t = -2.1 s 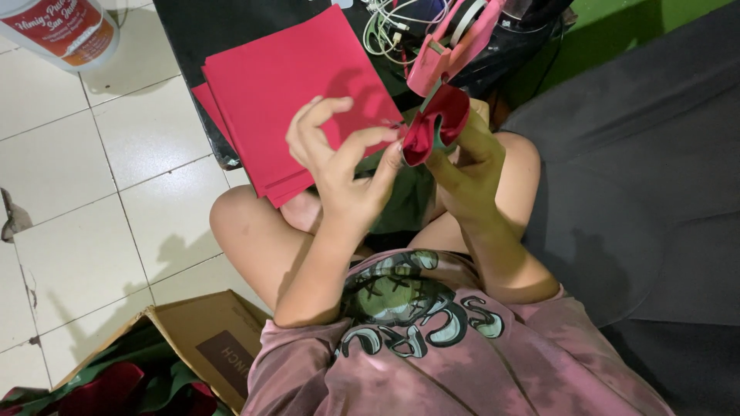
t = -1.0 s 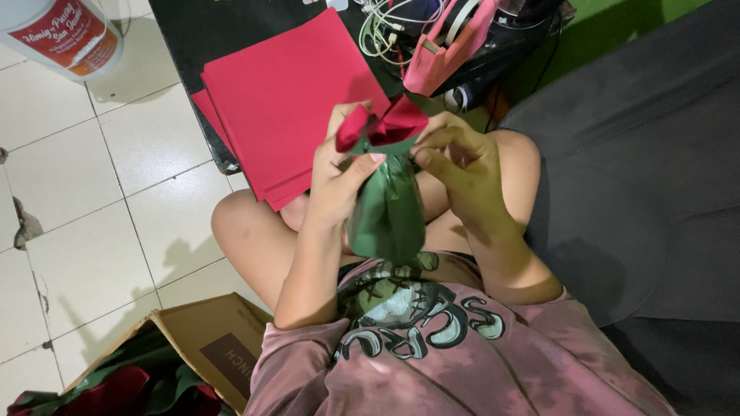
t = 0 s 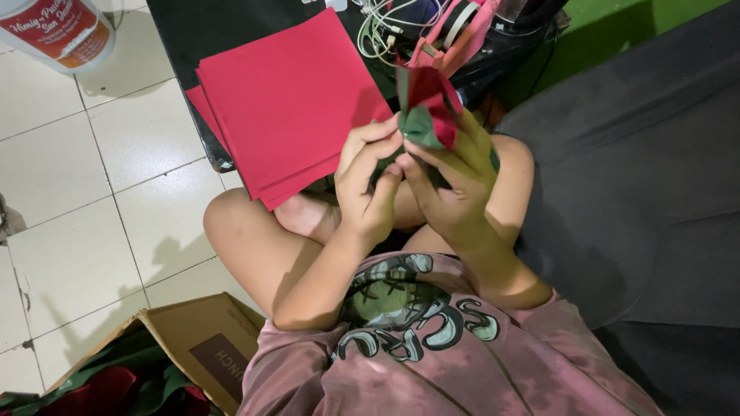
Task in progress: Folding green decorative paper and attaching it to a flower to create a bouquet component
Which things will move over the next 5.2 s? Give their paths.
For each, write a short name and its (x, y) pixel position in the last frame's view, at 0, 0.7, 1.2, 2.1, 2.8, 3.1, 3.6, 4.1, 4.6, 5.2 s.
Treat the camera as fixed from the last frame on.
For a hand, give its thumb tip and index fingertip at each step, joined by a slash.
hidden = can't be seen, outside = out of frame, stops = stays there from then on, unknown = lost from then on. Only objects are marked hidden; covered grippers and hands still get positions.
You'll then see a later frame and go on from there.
gathered green paper wrap with red lining: (425, 144) (423, 160) (424, 180) (408, 188) (409, 190) (411, 147) (371, 177) (269, 190) (91, 385) outside
left hand: (398, 160)/(404, 139) (408, 143)/(415, 145) (406, 133)/(392, 99) (398, 151)/(396, 150) (404, 154)/(394, 155) (409, 150)/(407, 149) (342, 143)/(345, 136) (208, 162)/(218, 153) outside/(32, 394) outside
right hand: (401, 156)/(405, 140) (422, 141)/(426, 144) (425, 149)/(436, 149) (397, 162)/(431, 141) (412, 150)/(417, 155) (413, 161)/(412, 147) (378, 171)/(374, 134) (386, 226)/(373, 174) (376, 220)/(371, 215) (381, 228)/(379, 225)

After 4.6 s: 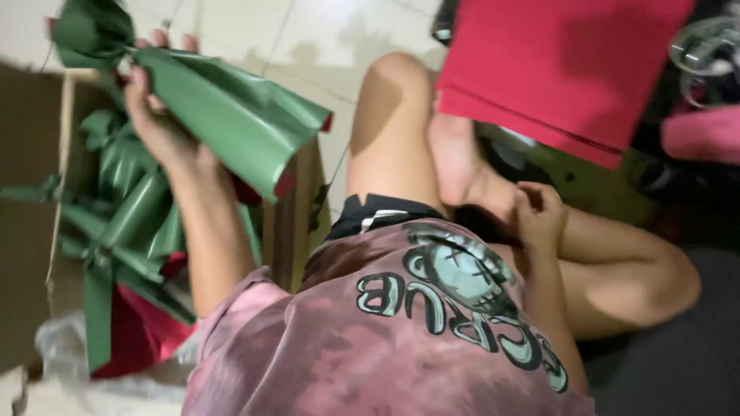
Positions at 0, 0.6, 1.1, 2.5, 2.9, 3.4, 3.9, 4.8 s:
gathered green paper wrap with red lining: (202, 98) (104, 167) (170, 166) hidden hidden hidden hidden hidden
red and green double-sided paper sheet: (555, 58) (555, 58) (555, 58) (607, 85) (601, 105) (611, 97) (609, 104) (516, 107)
left hand: (136, 78)/(143, 44) (33, 127)/(34, 154) (479, 73)/(477, 65) (475, 73)/(477, 72) (493, 94)/(490, 67) (491, 115)/(498, 79) (523, 104)/(542, 82) (429, 111)/(435, 80)
right hand: (520, 197)/(522, 188) (520, 212)/(521, 208) (528, 216)/(531, 213) (592, 180)/(591, 183) (584, 210)/(576, 218) (707, 200)/(713, 196) (630, 201)/(648, 198) (660, 196)/(674, 188)

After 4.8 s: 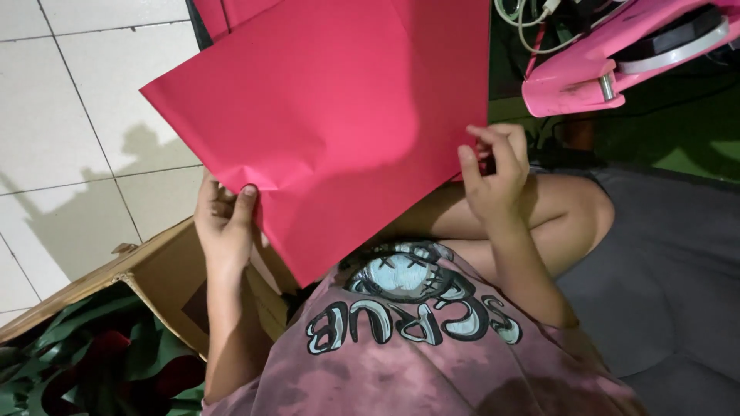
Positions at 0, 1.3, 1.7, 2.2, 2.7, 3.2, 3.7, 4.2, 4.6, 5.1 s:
red and green double-sided paper sheet: (324, 121) (315, 105) (318, 100) (235, 109) (331, 136) (373, 127) (388, 141) (380, 121) (399, 117) (375, 115)
left hand: (248, 190)/(231, 163) (244, 169)/(231, 152) (245, 170)/(236, 157) (245, 191)/(218, 182) (356, 218)/(385, 212) (191, 178)/(256, 125) (276, 156)/(265, 128) (283, 163)/(261, 136) (347, 145)/(351, 126) (355, 151)/(358, 111)
right hand: (462, 144)/(470, 127) (464, 165)/(464, 152) (462, 172)/(459, 153) (468, 203)/(454, 180) (409, 182)/(412, 157) (480, 135)/(481, 119) (477, 145)/(479, 128) (469, 132)/(501, 86) (466, 112)/(478, 73) (407, 139)/(398, 105)

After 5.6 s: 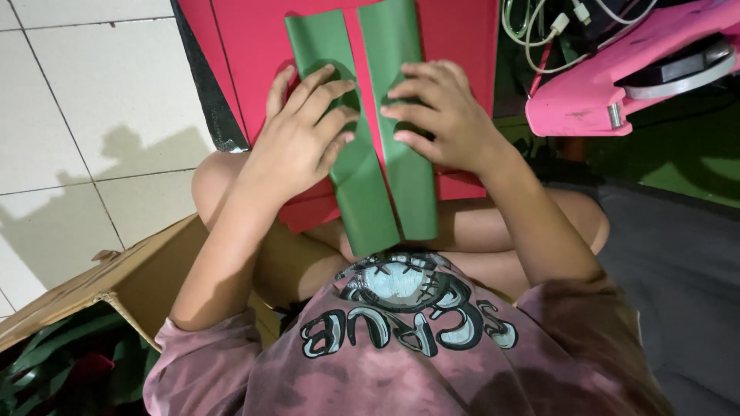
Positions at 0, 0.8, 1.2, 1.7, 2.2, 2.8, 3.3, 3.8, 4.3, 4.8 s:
red and green double-sided paper sheet: (372, 127) (371, 131) (372, 132) (371, 131) (379, 131) (391, 135) (385, 132) (391, 130) stops
pink tape dispenser: (636, 75) (636, 75) (636, 75) (636, 75) (636, 75) (636, 75) (636, 75) (636, 75) (636, 75) (626, 90)
left hand: (351, 140)/(350, 117) (352, 143)/(353, 90) (352, 142)/(352, 87) (356, 135)/(352, 88) (365, 93)/(359, 21) (376, 102)/(373, 18) (372, 102)/(364, 18) (381, 103)/(367, 17) stops
right hand: (397, 136)/(387, 110) (388, 145)/(371, 90) (389, 146)/(371, 91) (391, 146)/(371, 90) (400, 141)/(381, 88) (650, 136)/(628, 123) (630, 133)/(615, 126) (637, 138)/(621, 132) (638, 132)/(626, 125) (646, 143)/(639, 138)

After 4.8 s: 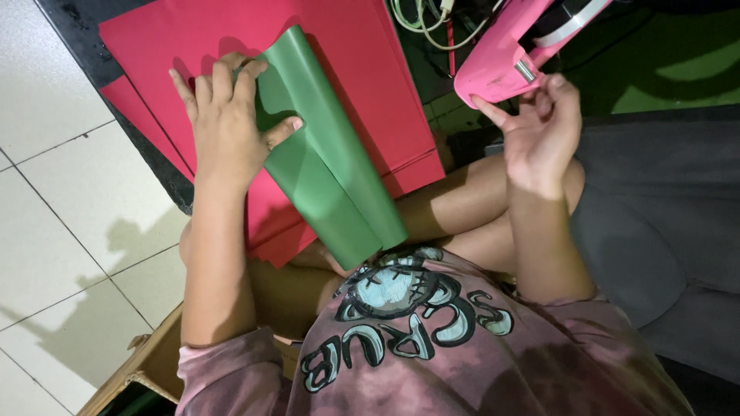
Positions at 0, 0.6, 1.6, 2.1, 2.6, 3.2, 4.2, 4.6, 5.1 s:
red and green double-sided paper sheet: (323, 150) (320, 152) (319, 150) (318, 147) (316, 149) (315, 153) (323, 150) (324, 149) (313, 110)
left hand: (304, 128)/(258, 61) (305, 130)/(260, 63) (310, 126)/(260, 63) (312, 124)/(257, 60) (298, 123)/(255, 62) (287, 126)/(252, 63) (293, 120)/(259, 60) (305, 141)/(264, 65) (215, 145)/(164, 103)
right hand: (558, 81)/(551, 79) (497, 87)/(535, 79) (577, 72)/(561, 75) (519, 86)/(512, 83) (405, 154)/(402, 115) (288, 80)/(285, 55) (293, 98)/(303, 89) (334, 134)/(343, 100) (377, 140)/(375, 123)

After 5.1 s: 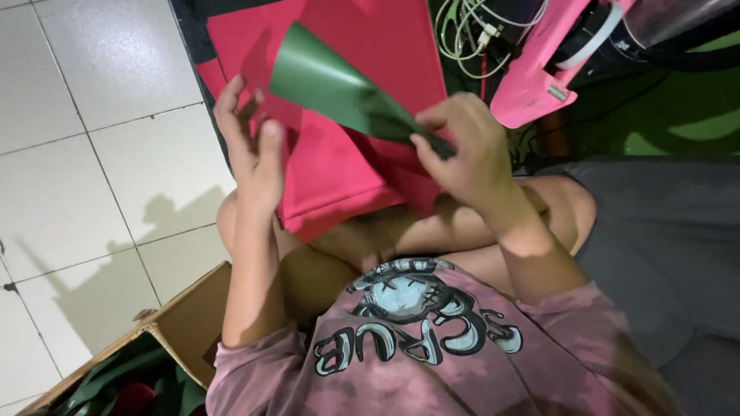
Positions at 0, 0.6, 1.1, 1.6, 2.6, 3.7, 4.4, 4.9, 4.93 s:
red and green double-sided paper sheet: (364, 104) (345, 154) (356, 159) (376, 143) (347, 134) (358, 137) (351, 130) stops
left hand: (277, 120)/(240, 79) (266, 188)/(267, 184) (265, 207)/(261, 206) (219, 213)/(224, 191) (267, 181)/(267, 145) (274, 175)/(268, 151) (304, 166)/(286, 111) (296, 155)/(305, 133) (295, 155)/(303, 131)
right hand: (415, 139)/(417, 123) (376, 195)/(384, 120) (437, 172)/(481, 127) (466, 151)/(483, 122) (394, 172)/(408, 92) (381, 159)/(359, 127) (374, 138)/(357, 120) (370, 133)/(346, 113) (371, 133)/(347, 112)

